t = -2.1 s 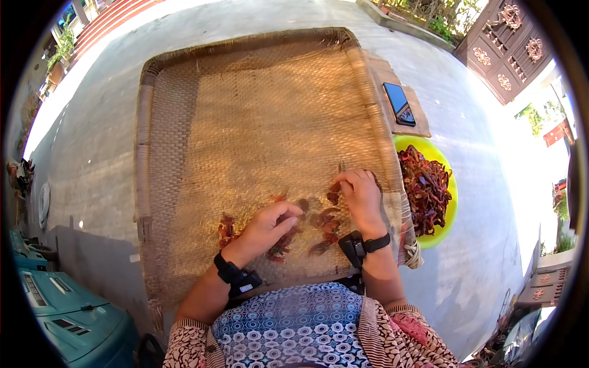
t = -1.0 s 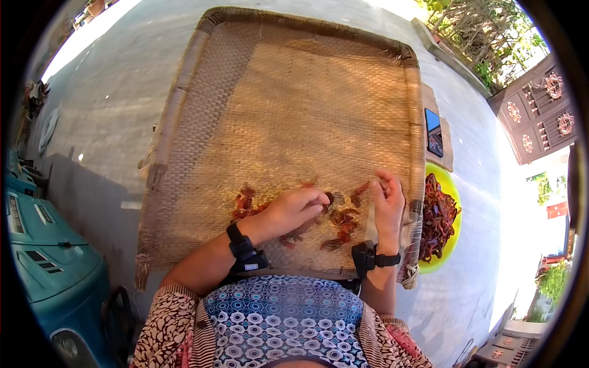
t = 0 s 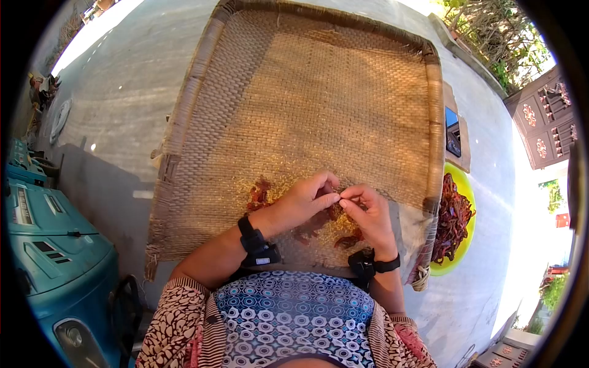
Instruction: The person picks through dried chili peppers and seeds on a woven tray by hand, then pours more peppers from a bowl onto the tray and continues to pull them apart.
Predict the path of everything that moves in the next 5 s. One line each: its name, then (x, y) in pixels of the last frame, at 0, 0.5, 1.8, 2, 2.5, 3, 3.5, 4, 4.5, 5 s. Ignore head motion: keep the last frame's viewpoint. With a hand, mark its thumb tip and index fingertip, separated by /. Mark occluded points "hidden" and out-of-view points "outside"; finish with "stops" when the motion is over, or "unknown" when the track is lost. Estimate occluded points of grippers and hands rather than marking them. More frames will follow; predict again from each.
small bright red chili piece: hidden hidden (341, 199) (345, 195) (344, 202) (449, 194) hidden hidden hidden hidden
right hand: (342, 203)/(343, 197) (361, 189)/(358, 185) (344, 207)/(344, 190) (349, 205)/(347, 192) (352, 198)/(347, 196) (453, 199)/(444, 185) (385, 187)/(378, 180) (341, 203)/(340, 197) (346, 200)/(345, 196) (350, 197)/(348, 192)

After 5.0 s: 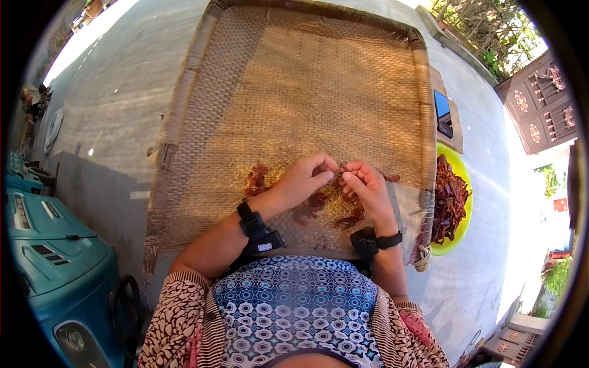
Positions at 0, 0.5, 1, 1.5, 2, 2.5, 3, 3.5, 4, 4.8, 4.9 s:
thin dark red chili piece: (343, 175) (382, 177) hidden hidden hidden hidden hidden hidden hidden hidden hidden
left hand: (333, 174)/(335, 169) (332, 182)/(334, 177) (330, 189)/(334, 185) (332, 188)/(334, 182) (329, 179)/(331, 174) (326, 190)/(329, 186) stops
right hand: (346, 175)/(344, 171) (397, 169)/(383, 165) (412, 160)/(404, 156) (361, 165)/(361, 160) (359, 168)/(360, 163) (353, 171)/(353, 167) stops

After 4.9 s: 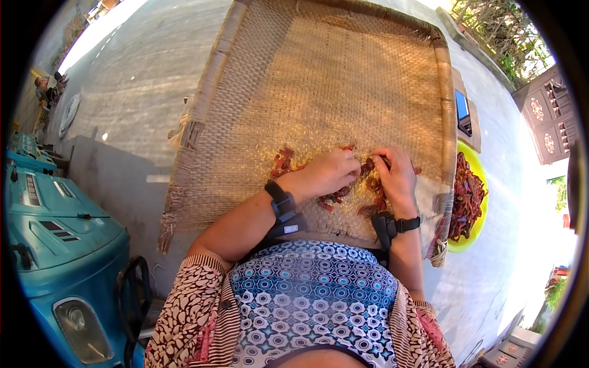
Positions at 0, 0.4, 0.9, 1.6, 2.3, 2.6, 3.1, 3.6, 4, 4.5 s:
shriveled dark red chili piece: hidden hidden hidden hidden hidden hidden hidden (353, 157) (363, 159) (463, 164)
left hand: (352, 180)/(355, 175) (352, 180)/(355, 175) (351, 180)/(354, 177) (351, 180)/(355, 175) (352, 182)/(353, 178) (353, 181)/(354, 177) (348, 187)/(351, 179) (355, 167)/(362, 157) (361, 166)/(369, 155) (345, 143)/(347, 137)
right hand: (378, 159)/(379, 155) (377, 159)/(378, 156) (378, 159)/(378, 155) (378, 159)/(379, 155) (377, 159)/(378, 156) (378, 159)/(380, 155) (379, 159)/(379, 155) (370, 162)/(370, 156) (364, 162)/(361, 159) (464, 173)/(466, 170)

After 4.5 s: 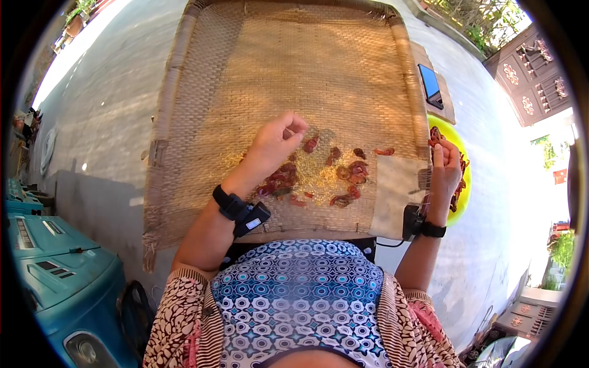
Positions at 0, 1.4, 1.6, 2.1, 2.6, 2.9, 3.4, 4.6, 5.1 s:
yellow-green plastic bowl: (440, 169) (452, 176) (467, 177) (476, 117) (368, 50) (330, 43) (321, 46) (531, 140) (462, 181)
heap of dried red chili peppers: (446, 171) (454, 176) (467, 176) (476, 115) (349, 90) (302, 107) (305, 131) stops
left hand: (304, 136)/(306, 130) (314, 166)/(316, 161) (313, 167)/(315, 162) (313, 170)/(315, 166) (311, 173)/(315, 166) (313, 173)/(318, 165) (288, 179)/(282, 171) (300, 153)/(298, 139) (287, 135)/(286, 121)
right hand: (437, 147)/(440, 143) (451, 216)/(447, 210) (463, 217)/(461, 209) (490, 186)/(494, 174) (442, 111)/(458, 91) (432, 107)/(452, 80) (445, 125)/(472, 105) (516, 201)/(531, 199) (461, 215)/(464, 212)

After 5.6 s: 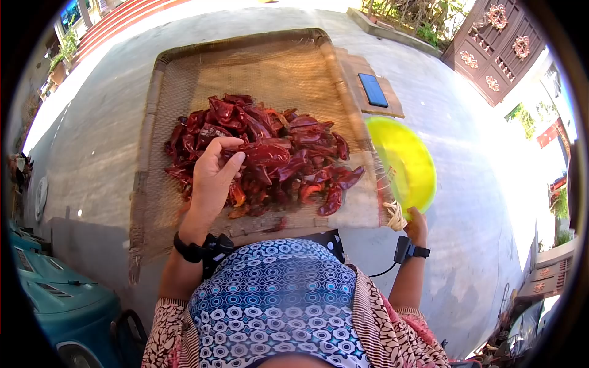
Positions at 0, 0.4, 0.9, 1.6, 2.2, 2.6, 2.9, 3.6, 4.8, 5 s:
large glossy dried red chili: (264, 152) (254, 148) (265, 161) (287, 160) (289, 171) (300, 176) (408, 152) (389, 169) stops
small dark red dried chili: (352, 178) (352, 178) (352, 178) (352, 178) (352, 178) (352, 178) (352, 178) (352, 179) (406, 163) (396, 181)
left hand: (240, 154)/(241, 141) (229, 151)/(229, 142) (244, 162)/(244, 151) (261, 176)/(259, 150) (279, 187)/(282, 169) (280, 187)/(279, 170) (280, 224)/(285, 211) (247, 174)/(246, 152) (289, 210)/(296, 201) (293, 222)/(298, 215)
right hand: (411, 209)/(408, 204) (433, 187)/(438, 181) (282, 162)/(279, 158) (322, 156)/(315, 158) (288, 186)/(290, 179) (312, 175)/(310, 177) (409, 160)/(397, 153) (361, 184)/(359, 173) (384, 164)/(373, 163) (342, 186)/(351, 177)

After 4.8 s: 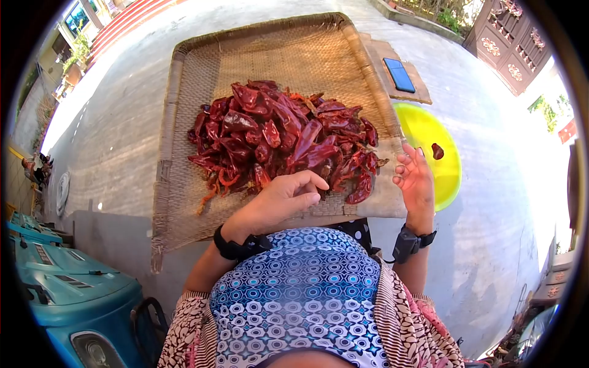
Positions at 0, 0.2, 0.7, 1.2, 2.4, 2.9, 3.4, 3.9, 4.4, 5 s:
small dark red dried chili: (437, 151) (426, 169) hidden hidden hidden hidden hidden hidden hidden hidden
broad wrinkled dried red chili: (360, 188) (360, 188) (359, 179) (325, 197) (395, 149) hidden hidden hidden hidden hidden
left hand: (318, 198)/(325, 189) (322, 211)/(327, 204) (321, 219)/(327, 206) (321, 207)/(318, 204) (303, 181)/(308, 168) (293, 175)/(299, 160) (307, 191)/(311, 183) (300, 208)/(303, 197) (300, 202)/(303, 193) (297, 182)/(301, 172)
right hand: (415, 151)/(404, 150) (372, 174)/(381, 164) (368, 175)/(374, 157) (337, 192)/(333, 181) (405, 156)/(401, 149) (407, 158)/(401, 150) (326, 209)/(318, 201) (330, 189)/(324, 180) stops

